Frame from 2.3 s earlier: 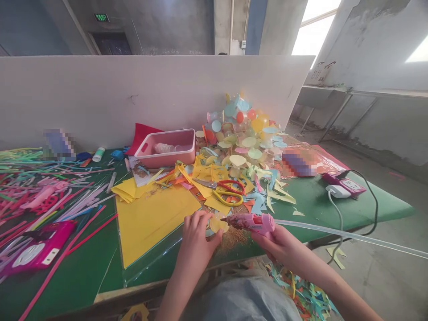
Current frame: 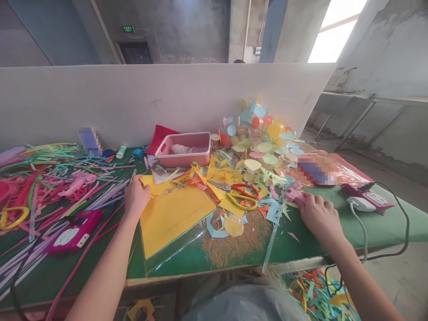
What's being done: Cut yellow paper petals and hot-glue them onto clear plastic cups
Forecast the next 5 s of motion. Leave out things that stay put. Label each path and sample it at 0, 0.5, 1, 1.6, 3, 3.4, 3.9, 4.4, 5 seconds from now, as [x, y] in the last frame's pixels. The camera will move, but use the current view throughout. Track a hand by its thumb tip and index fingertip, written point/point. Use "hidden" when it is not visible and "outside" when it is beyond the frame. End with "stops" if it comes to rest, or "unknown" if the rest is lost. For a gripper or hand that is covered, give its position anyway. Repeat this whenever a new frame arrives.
clear plastic cup: hidden hidden [192, 145] [234, 202] [235, 210] stops
small yellow paper piece: [150, 184] [150, 184] [150, 184] [150, 184] [150, 184] [150, 184] [144, 184] [135, 187] [177, 217]
left hand: [147, 184]/[142, 176] [177, 159]/[177, 155] [193, 141]/[192, 143] [231, 193]/[230, 196] [233, 201]/[234, 207] [233, 201]/[234, 206] [153, 181]/[140, 175] [129, 189]/[125, 192] [173, 214]/[166, 212]
right hand: [298, 200]/[306, 197] [290, 187]/[291, 193] [269, 181]/[273, 191] [239, 193]/[233, 199] [239, 206]/[239, 215] [239, 206]/[237, 215] [251, 195]/[245, 206] [317, 204]/[315, 206] [305, 199]/[303, 193]

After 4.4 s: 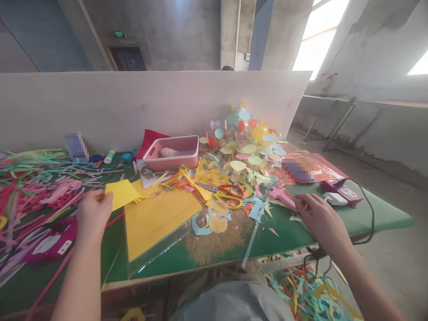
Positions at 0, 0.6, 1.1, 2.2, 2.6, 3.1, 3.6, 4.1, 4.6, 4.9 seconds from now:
pink hot glue gun: [284, 198] [279, 194] [305, 187] [260, 213] [259, 213] [262, 216] [259, 225] [261, 224] [252, 207] [246, 204]
small yellow paper piece: [122, 193] [164, 221] [169, 222] [174, 224] stops
left hand: [115, 195]/[110, 198] [157, 217]/[151, 216] [164, 218]/[158, 218] stops
right hand: [293, 202]/[293, 204] [286, 199]/[285, 193] [297, 192]/[296, 200] [254, 224]/[265, 241] [254, 224]/[264, 239] [257, 227]/[266, 242] [255, 237]/[263, 252] [256, 236]/[264, 250] [248, 218]/[257, 232] [241, 214]/[253, 228]

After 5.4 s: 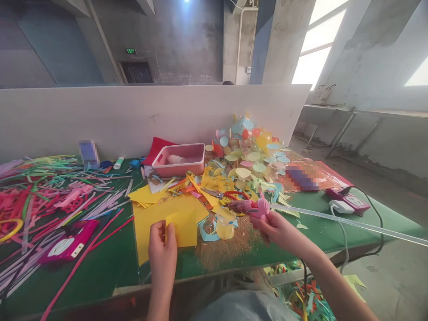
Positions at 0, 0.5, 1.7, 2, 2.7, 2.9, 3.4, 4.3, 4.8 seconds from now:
pink hot glue gun: [253, 208] [251, 212] [280, 201] [282, 206] [289, 212] stops
small yellow paper piece: [181, 228] [181, 228] [188, 226] [198, 226] [226, 209] [226, 211] [226, 214] [216, 216] [216, 214]
left hand: [173, 223]/[169, 223] [173, 222]/[169, 223] [178, 224]/[174, 226] [185, 221]/[182, 223] [210, 202]/[211, 203] [209, 204]/[211, 208] [212, 205]/[211, 217] [192, 204]/[196, 215] [192, 207]/[197, 217]
right hand: [249, 218]/[260, 231] [248, 224]/[259, 236] [275, 211]/[278, 214] [284, 213]/[285, 213] [239, 198]/[248, 211] [237, 202]/[246, 213] [237, 205]/[244, 216] [207, 233]/[213, 201] [208, 233]/[214, 205]

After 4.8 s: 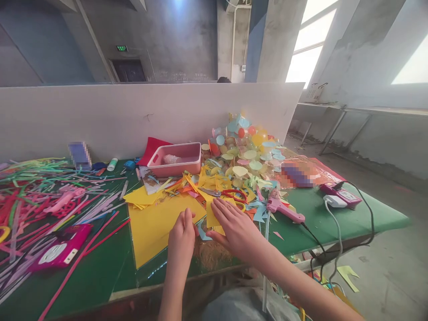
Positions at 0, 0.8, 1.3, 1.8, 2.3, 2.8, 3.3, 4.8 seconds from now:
small yellow paper piece: [214, 214] [225, 215] [218, 222] [208, 220] [199, 224] [181, 223] [170, 224] [180, 221]
scissors with red and yellow handles: [226, 194] [226, 194] [226, 194] [225, 195] [224, 195] [241, 203] [232, 242] [228, 239]
left hand: [190, 208]/[195, 217] [223, 205]/[212, 202] [220, 218]/[209, 206] [212, 223]/[205, 215] [204, 222]/[197, 216] [186, 219]/[178, 212] [174, 219]/[165, 212] [184, 219]/[178, 212]
right hand: [206, 233]/[212, 204] [269, 195]/[264, 197] [256, 199]/[254, 207] [229, 202]/[231, 198] [228, 201]/[228, 198] [229, 211]/[233, 211] [219, 252]/[233, 249] [214, 253]/[231, 247]

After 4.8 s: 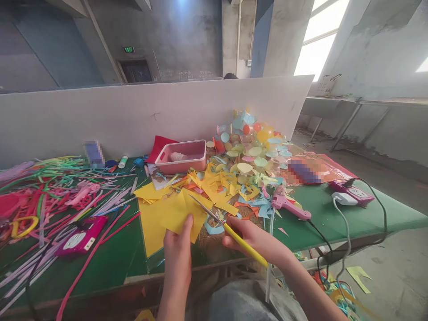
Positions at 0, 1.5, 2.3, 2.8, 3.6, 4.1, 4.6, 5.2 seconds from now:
left hand: [189, 212]/[183, 206] [192, 213]/[185, 205] [190, 213]/[178, 201] [189, 214]/[183, 204] [193, 213]/[189, 207] [194, 214]/[192, 209] [188, 214]/[187, 208] [193, 213]/[188, 205]
right hand: [218, 244]/[234, 239] [220, 250]/[229, 239] [221, 235]/[240, 237] [226, 255]/[228, 239] [223, 236]/[241, 240] unknown

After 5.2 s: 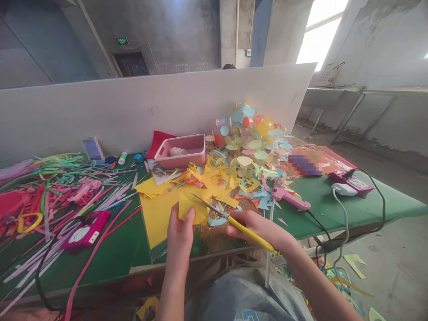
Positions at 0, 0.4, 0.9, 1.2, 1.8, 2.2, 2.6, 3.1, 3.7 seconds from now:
scissors with red and yellow handles: [233, 221] [230, 218] [232, 222] [234, 216] [234, 223] [234, 221] [230, 220] [231, 224] [239, 206]
right hand: [221, 233]/[240, 233] [219, 229]/[238, 231] [222, 236]/[233, 231] [223, 228]/[240, 229] [224, 236]/[235, 229] [221, 228]/[241, 230] [217, 226]/[240, 231] [220, 239]/[233, 230] [227, 210]/[241, 214]

